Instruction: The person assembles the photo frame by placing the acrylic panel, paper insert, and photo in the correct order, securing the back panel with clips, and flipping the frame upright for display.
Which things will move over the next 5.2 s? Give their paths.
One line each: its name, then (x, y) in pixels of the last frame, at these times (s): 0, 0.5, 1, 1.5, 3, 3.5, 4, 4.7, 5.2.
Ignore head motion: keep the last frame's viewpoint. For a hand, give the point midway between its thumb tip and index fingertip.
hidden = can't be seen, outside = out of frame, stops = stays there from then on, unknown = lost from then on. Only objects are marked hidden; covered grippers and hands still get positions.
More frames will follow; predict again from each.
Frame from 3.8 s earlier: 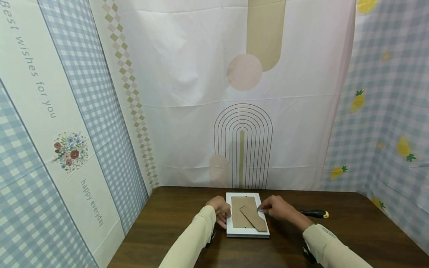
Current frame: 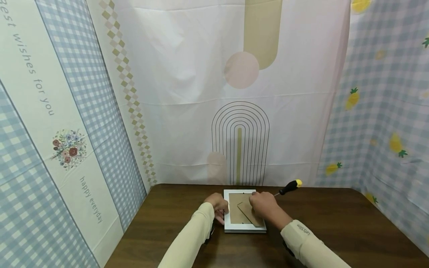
screwdriver with black and yellow handle: (275, 195) (270, 194) (266, 195) (261, 197) (265, 188) (264, 190) (261, 193) (257, 194) (254, 192)
right hand: (257, 206) (255, 205) (253, 204) (251, 203) (249, 194) (242, 198) (236, 200) stops

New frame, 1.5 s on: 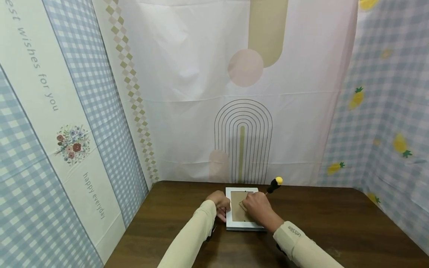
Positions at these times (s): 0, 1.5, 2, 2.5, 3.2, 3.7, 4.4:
screwdriver with black and yellow handle: (263, 196) (268, 187) (266, 189) (263, 191) (259, 192) stops
right hand: (253, 201) (251, 193) (244, 196) (238, 198) stops

